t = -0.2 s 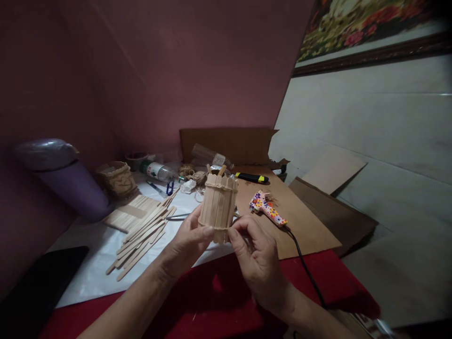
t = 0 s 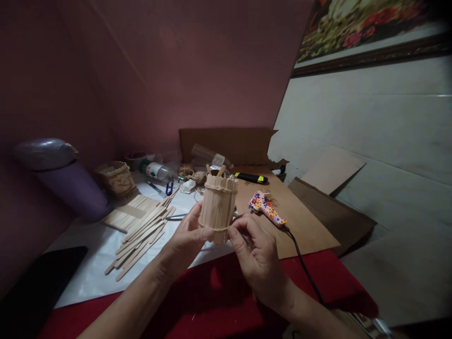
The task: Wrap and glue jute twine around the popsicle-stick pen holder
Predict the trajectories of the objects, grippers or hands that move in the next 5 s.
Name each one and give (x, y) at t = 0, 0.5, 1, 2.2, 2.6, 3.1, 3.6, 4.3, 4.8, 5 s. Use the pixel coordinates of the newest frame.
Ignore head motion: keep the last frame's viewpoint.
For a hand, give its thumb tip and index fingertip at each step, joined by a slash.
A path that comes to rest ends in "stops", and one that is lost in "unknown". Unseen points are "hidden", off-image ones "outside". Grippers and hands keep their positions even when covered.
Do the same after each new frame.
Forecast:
braided jute twine: (226, 229) (224, 227) (221, 229) (217, 228) (214, 229) (214, 229) (220, 229) (234, 261) stops
left hand: (215, 228)/(221, 201) (217, 231)/(220, 203) (217, 232)/(219, 205) (219, 229)/(218, 203) (210, 213)/(216, 209) (210, 214)/(215, 209) (214, 220)/(218, 204) (217, 227)/(217, 201) stops
right hand: (233, 230)/(231, 238) (231, 231)/(229, 239) (226, 233)/(225, 240) (225, 237)/(218, 235) (225, 240)/(213, 233) (226, 240)/(213, 236) (226, 234)/(223, 240) (254, 283)/(245, 276) (291, 240)/(284, 231) (261, 211)/(263, 200)

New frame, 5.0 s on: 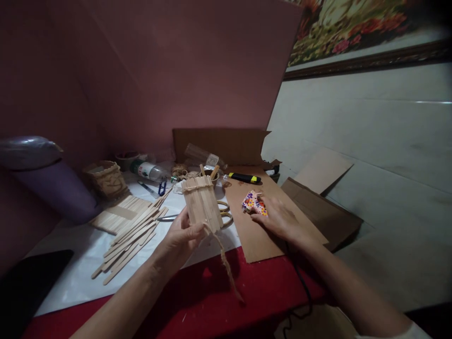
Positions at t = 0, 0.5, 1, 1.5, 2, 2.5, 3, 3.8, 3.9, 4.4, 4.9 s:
braided jute twine: (224, 257) (224, 260) (224, 261) (223, 261) (223, 261) (223, 262) (223, 263) (219, 267) (219, 267) (216, 272) (211, 276)
floral hot glue gun: (256, 204) (267, 199) (252, 230) (249, 230) (252, 231) (254, 230) (256, 229) (258, 228) (259, 227) stops
left hand: (207, 224)/(208, 199) (208, 229)/(209, 196) (211, 232)/(211, 197) (210, 233)/(213, 199) (208, 232)/(209, 195) (208, 231)/(213, 201) (207, 231)/(214, 202) (205, 231)/(214, 204) (204, 231)/(214, 203) (202, 231)/(214, 205) (199, 231)/(210, 205)
right hand: (254, 211)/(255, 200) (260, 215)/(257, 219) (249, 250)/(233, 232) (244, 249)/(227, 227) (246, 249)/(229, 229) (248, 247)/(232, 231) (250, 246)/(234, 225) (251, 245)/(234, 229) (251, 244)/(234, 228) (250, 242)/(243, 243) (253, 241)/(244, 241)

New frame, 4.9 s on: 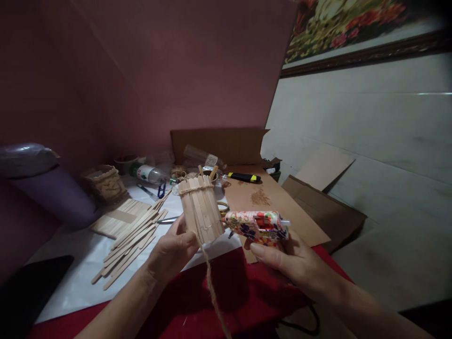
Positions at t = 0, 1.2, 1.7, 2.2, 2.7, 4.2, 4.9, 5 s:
braided jute twine: (210, 280) (195, 280) (188, 282) (187, 281) (182, 277) (216, 231) (221, 232) (222, 231)
floral hot glue gun: (257, 227) (260, 225) (259, 225) (258, 225) (264, 203) (261, 211) stops
left hand: (196, 234)/(208, 207) (186, 230)/(204, 200) (186, 231)/(205, 204) (186, 230)/(204, 204) (182, 227)/(203, 204) (209, 238)/(206, 206) (207, 243)/(212, 208) (206, 243)/(212, 209)
right hand: (250, 243)/(242, 244) (252, 241)/(268, 257) (253, 243)/(262, 254) (252, 243)/(270, 266) (266, 208)/(264, 203) (221, 228)/(224, 238) (226, 226)/(233, 241) (226, 225)/(233, 240)

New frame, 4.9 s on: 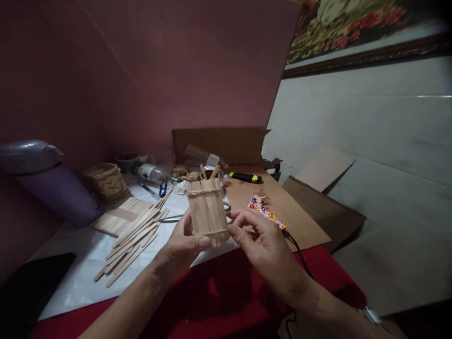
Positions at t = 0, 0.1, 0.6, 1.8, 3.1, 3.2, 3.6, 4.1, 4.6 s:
left hand: (211, 241)/(216, 207) (211, 241)/(215, 207) (207, 246)/(218, 211) (223, 233)/(200, 193) (219, 236)/(207, 194) (219, 233)/(207, 195) (212, 220)/(212, 199) (213, 222)/(214, 200) (209, 225)/(211, 197)
right hand: (230, 224)/(237, 239) (230, 224)/(237, 239) (228, 224)/(237, 239) (229, 220)/(234, 233) (230, 221)/(237, 236) (229, 222)/(236, 235) (229, 220)/(231, 232) (234, 221)/(235, 233) (235, 223)/(237, 236)

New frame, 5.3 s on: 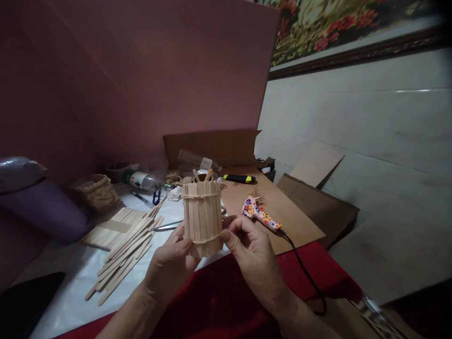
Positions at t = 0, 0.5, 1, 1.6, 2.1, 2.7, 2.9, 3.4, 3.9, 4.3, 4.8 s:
popsicle-stick pen holder: (203, 218) (205, 215) (208, 216) (213, 213) (201, 215) (206, 217) (208, 217) (207, 218) (201, 214) (195, 218) (196, 224)
braided jute twine: (219, 236) (221, 229) (224, 231) (225, 229) (221, 238) (221, 238) (223, 237) (222, 237) (215, 278) (211, 300) (220, 298)
floral hot glue gun: (259, 213) (259, 213) (259, 213) (259, 213) (259, 213) (259, 213) (259, 213) (259, 213) (259, 213) (256, 212) (264, 197)
left hand: (195, 233)/(205, 204) (210, 232)/(214, 210) (204, 225)/(210, 201) (202, 224)/(207, 202) (215, 237)/(207, 210) (214, 235)/(209, 209) (217, 236)/(210, 210) (217, 241)/(212, 211) (208, 232)/(205, 206) (180, 240)/(206, 211) (187, 252)/(208, 215)
right hand: (222, 228)/(228, 241) (225, 225)/(229, 236) (229, 225)/(231, 236) (232, 223)/(232, 234) (226, 235)/(224, 242) (232, 232)/(226, 241) (233, 231)/(230, 242) (231, 231)/(229, 242) (222, 293)/(222, 311) (254, 220)/(258, 204) (262, 209)/(257, 215)

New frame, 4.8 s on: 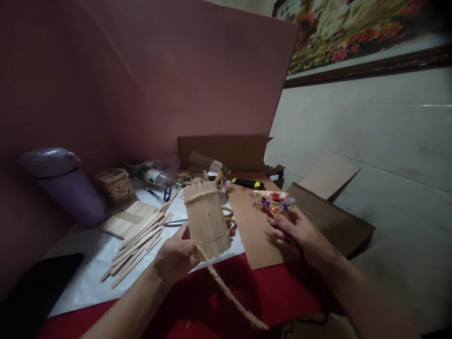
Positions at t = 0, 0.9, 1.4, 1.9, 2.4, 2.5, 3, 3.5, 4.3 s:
braided jute twine: (227, 292) (236, 278) (237, 273) (237, 271) (234, 266) (235, 266) (233, 263) (232, 267) (231, 271)
floral hot glue gun: (273, 202) (260, 262) (260, 258) (263, 256) (261, 257) (262, 255) (264, 253) stops
left hand: (198, 245)/(218, 214) (213, 245)/(219, 214) (213, 245)/(218, 209) (211, 245)/(215, 208) (211, 243)/(217, 207) (212, 243)/(217, 209) (210, 241)/(218, 214) (208, 242)/(218, 213) (204, 242)/(216, 210)
right hand: (271, 214)/(264, 220) (258, 291)/(240, 256) (259, 280)/(243, 251) (263, 279)/(241, 244) (263, 281)/(239, 242) (262, 281)/(237, 242) (265, 275)/(243, 245) (267, 274)/(248, 249) (268, 275)/(252, 264)

